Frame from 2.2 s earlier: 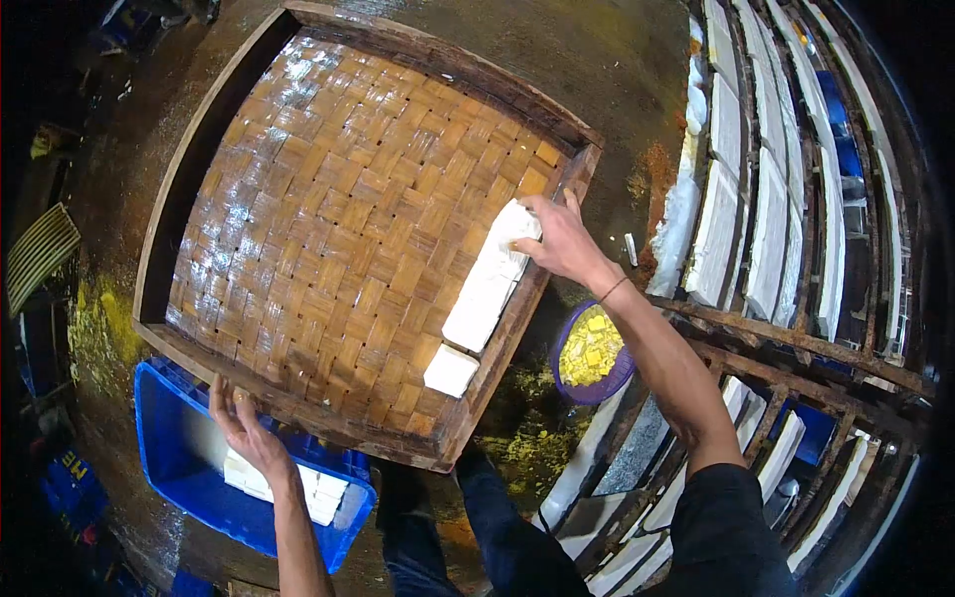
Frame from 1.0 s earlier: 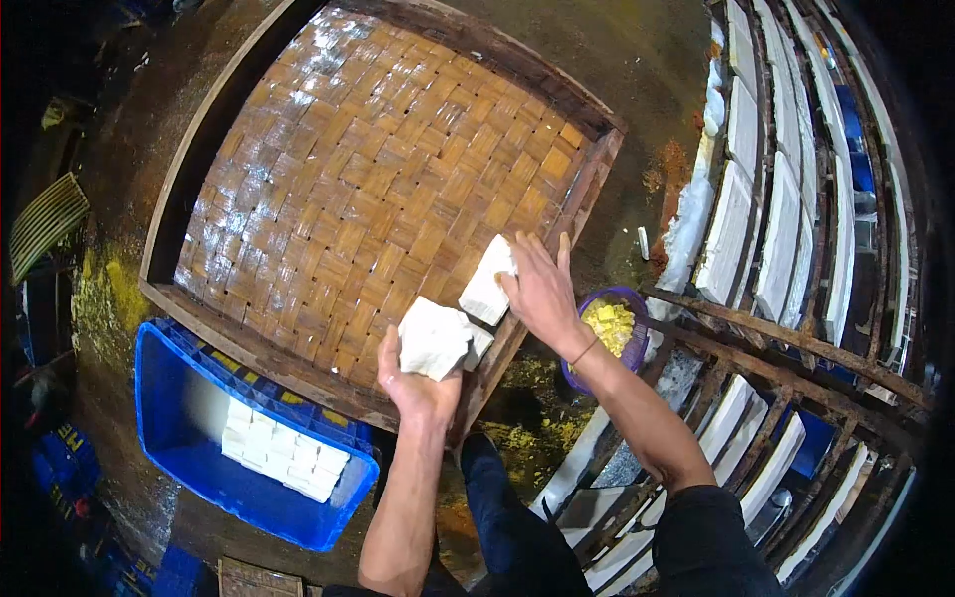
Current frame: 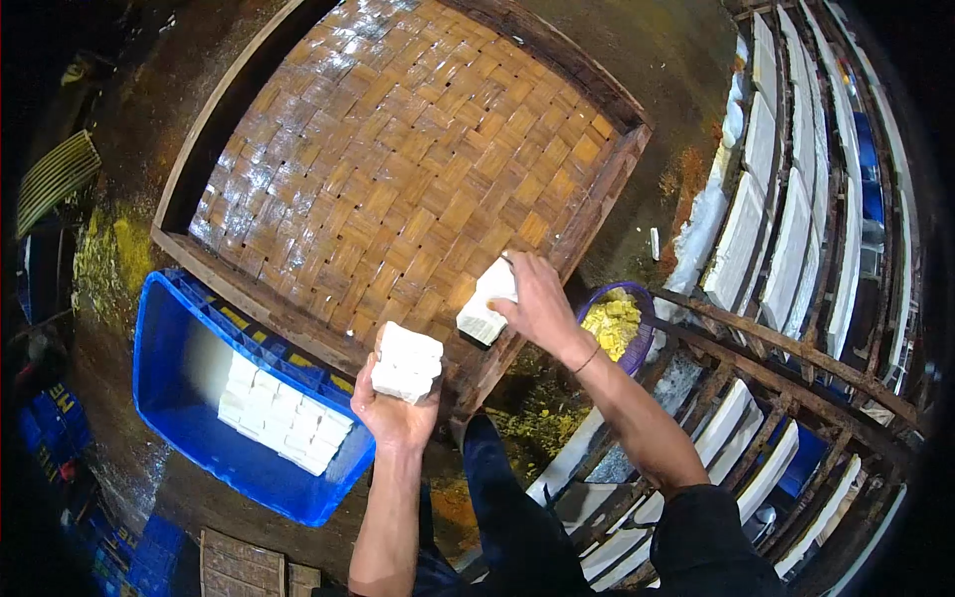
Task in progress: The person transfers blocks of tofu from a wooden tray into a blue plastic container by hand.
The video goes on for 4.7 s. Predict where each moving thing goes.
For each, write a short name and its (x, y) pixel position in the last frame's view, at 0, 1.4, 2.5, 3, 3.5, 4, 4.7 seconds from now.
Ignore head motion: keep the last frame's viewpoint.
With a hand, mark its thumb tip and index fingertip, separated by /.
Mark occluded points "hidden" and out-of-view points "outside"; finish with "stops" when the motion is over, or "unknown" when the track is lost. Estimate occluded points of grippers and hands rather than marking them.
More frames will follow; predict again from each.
wooden tray with woven bamboo base: (406, 176) (406, 176) (406, 176) (406, 176) (406, 176) (388, 175) (607, 154)
stack of white tofu blocks: (406, 363) (244, 486) (213, 371) stops
stack of white tofu blocks: (489, 301) (202, 398) (209, 395) stops
left hand: (363, 361)/(386, 333) (218, 500)/(223, 470) (194, 423)/(200, 411) (194, 372)/(199, 366) (220, 376)/(203, 366) (284, 317)/(226, 318) (791, 271)/(786, 181)
right hand: (496, 301)/(508, 261) (194, 411)/(192, 387) (204, 385)/(205, 368) (208, 380)/(207, 349) (365, 380)/(398, 363) (484, 352)/(506, 324) (627, 392)/(615, 387)

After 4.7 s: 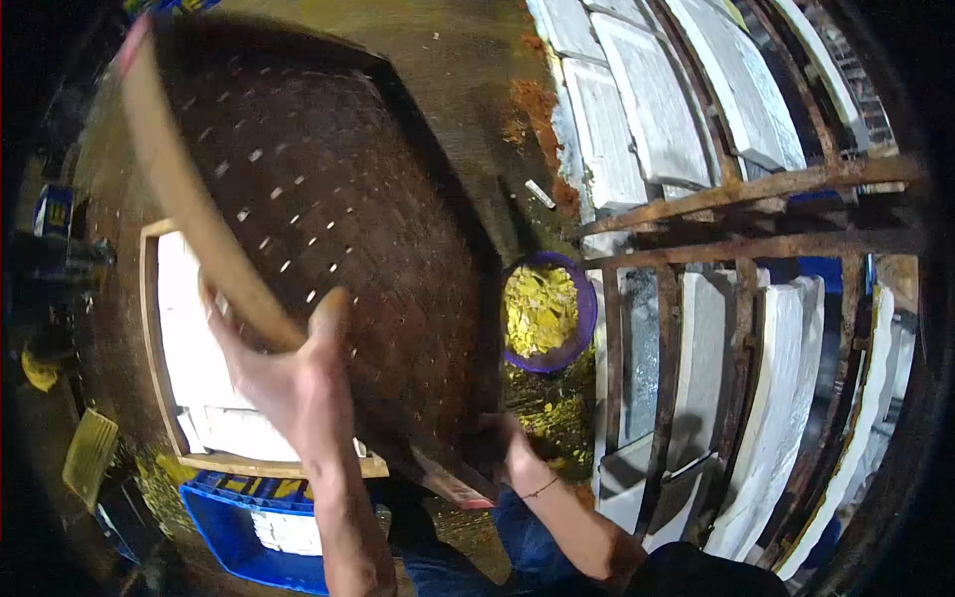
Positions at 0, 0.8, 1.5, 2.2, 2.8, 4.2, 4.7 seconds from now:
wooden tray with woven bamboo base: (321, 239) (545, 251) (561, 270) stops
stack of white tofu blocks: hidden hidden (169, 460) (187, 470) (172, 462) (189, 464) (200, 483)
left hand: (331, 303)/(218, 279) (611, 277)/(578, 234) (351, 503)/(328, 493) (306, 535)/(300, 539) (305, 534)/(305, 538) (304, 534)/(303, 539) (230, 509)/(233, 497)
right hand: (480, 413)/(467, 413) (560, 377)/(597, 340) (361, 430)/(355, 396) (195, 454)/(183, 452) (181, 454)/(172, 452) (201, 459)/(191, 447) (217, 470)/(202, 468)

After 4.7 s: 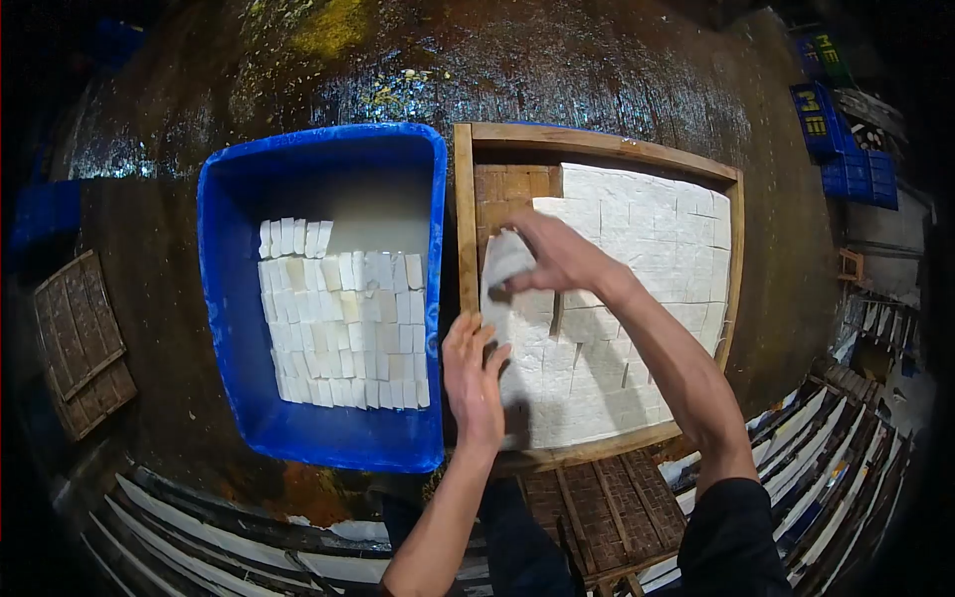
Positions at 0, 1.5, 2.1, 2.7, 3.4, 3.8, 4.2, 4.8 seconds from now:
stack of white tofu blocks: (506, 263) (415, 429) (302, 392) (314, 282) (365, 230) (374, 232) (365, 235) (365, 235)
stack of white tofu blocks: hidden (497, 302) (344, 236) stops
stack of white tofu blocks: (549, 216) (549, 216) (549, 216) (549, 216) (549, 216) (547, 214) (547, 255) (490, 241)
left hand: (470, 347)/(462, 318) (373, 433)/(391, 385) (266, 393)/(290, 357) (275, 265)/(311, 250) (359, 207)/(353, 197) (394, 238)/(382, 215) (400, 240)/(389, 219) (388, 221)/(373, 203)
right hand: (512, 291)/(495, 231) (503, 321)/(497, 280) (317, 258)/(336, 224) (279, 262)/(298, 223) (350, 202)/(367, 169) (543, 221)/(539, 194) (547, 253)/(543, 222) (485, 249)/(484, 225)

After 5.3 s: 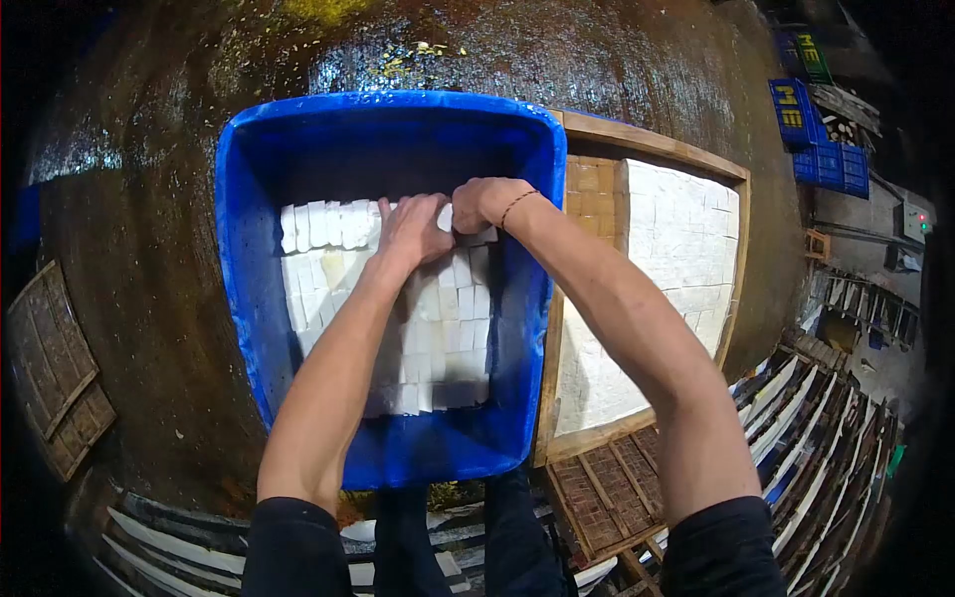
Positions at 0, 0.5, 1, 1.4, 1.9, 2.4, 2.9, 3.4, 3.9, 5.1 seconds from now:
stack of white tofu blocks: (452, 218) (484, 225) (473, 226) stops
stack of white tofu blocks: (642, 191) (643, 179) (646, 215) (650, 247) (653, 269) (599, 389) (588, 418) (520, 431) (325, 390) (326, 189)
stack of white tofu blocks: hidden (604, 279) (604, 279) (604, 279) (604, 279) (600, 287) (601, 325) (615, 321) (305, 195) (294, 186)
left hand: (449, 229)/(444, 203) (495, 233)/(488, 211) (500, 219)/(495, 189) (554, 224)/(535, 191) (625, 303)/(616, 285) (577, 384)/(592, 357) (564, 416)/(576, 376) (476, 433)/(493, 381) (284, 391)/(305, 346) (267, 240)/(291, 229)
right hand: (464, 223)/(466, 217) (639, 174)/(638, 161) (641, 220)/(635, 181) (653, 259)/(640, 215) (654, 297)/(647, 247) (607, 299)/(610, 272) (604, 338)/(605, 306) (623, 343)/(610, 307) (282, 186)/(312, 185) (325, 189)/(359, 199)

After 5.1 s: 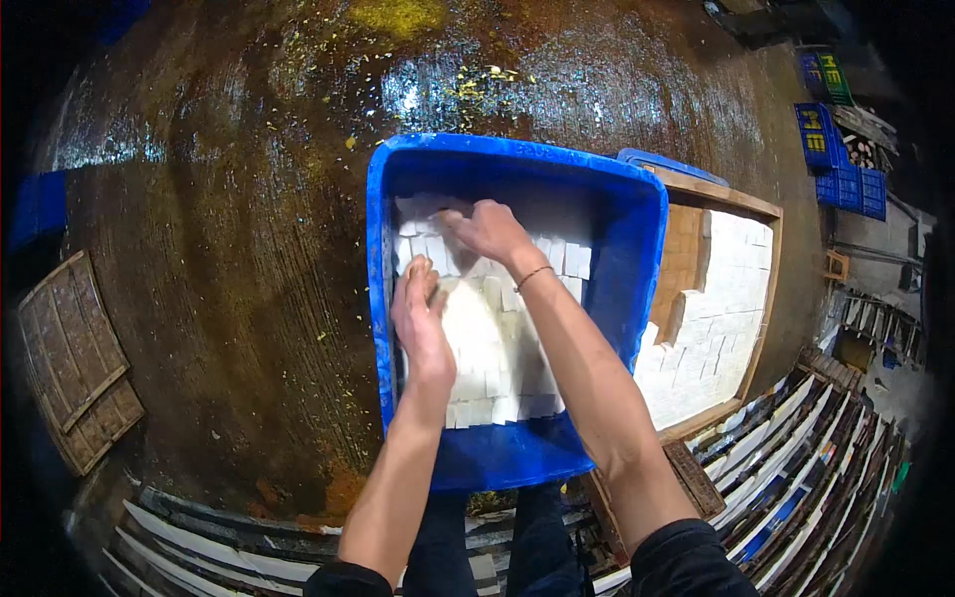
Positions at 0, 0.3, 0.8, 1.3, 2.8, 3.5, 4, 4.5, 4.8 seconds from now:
stack of white tofu blocks: (451, 216) (475, 218) hidden hidden hidden hidden hidden hidden hidden
stack of white tofu blocks: (721, 236) (721, 236) (715, 230) (718, 253) (518, 217) (506, 224) hidden hidden hidden
stack of white tofu blocks: hidden hidden (647, 336) (647, 336) (647, 336) (647, 336) (649, 368) (638, 379) (660, 377)
left hand: (414, 265)/(423, 254) (480, 205)/(460, 200) (478, 226)/(450, 221) (497, 228)/(475, 217) (524, 278)/(516, 251) (524, 232)/(500, 226) (530, 231)/(503, 225) (549, 262)/(546, 228) (543, 268)/(542, 233)
right hand: (451, 217)/(477, 228) (506, 224)/(502, 223) (718, 233)/(721, 212) (724, 258)/(719, 232) (519, 207)/(532, 212) (683, 307)/(681, 283) (659, 372)/(654, 350) (645, 393)/(644, 364) (673, 394)/(668, 360)

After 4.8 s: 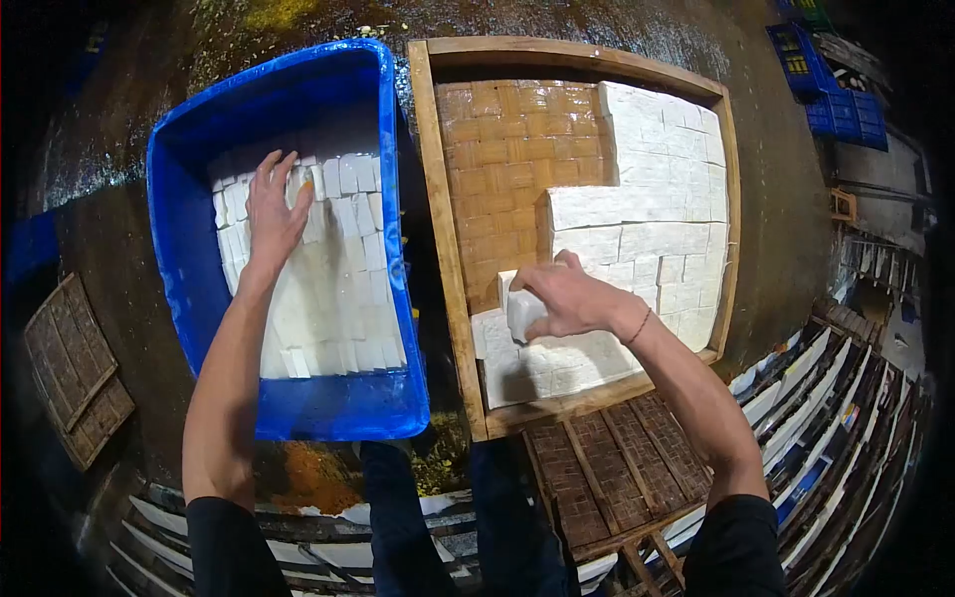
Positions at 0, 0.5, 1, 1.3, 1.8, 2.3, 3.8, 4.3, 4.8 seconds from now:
stack of white tofu blocks: (524, 310) (515, 318) (481, 253) (319, 132) (314, 140) hidden hidden hidden hidden
stack of white tofu blocks: (569, 207) (569, 207) (569, 207) (569, 207) (569, 207) (566, 205) (369, 155) hidden hidden
stack of white tofu blocks: hidden hidden hidden hidden hidden (560, 248) (562, 250) (555, 290) (490, 308)
left hand: (308, 187)/(295, 152) (298, 184)/(284, 151) (321, 185)/(314, 154) (339, 208)/(339, 186) (305, 147)/(301, 134) (369, 148)/(346, 145) (385, 141)/(374, 140) (361, 157)/(354, 128) (345, 280)/(353, 254)
right hand: (534, 334)/(522, 283) (523, 335)/(509, 281) (459, 255)/(433, 201) (288, 128)/(319, 125) (297, 109)/(332, 102) (571, 215)/(560, 176) (569, 263)/(563, 230) (556, 308)/(552, 265) (493, 330)/(489, 267)

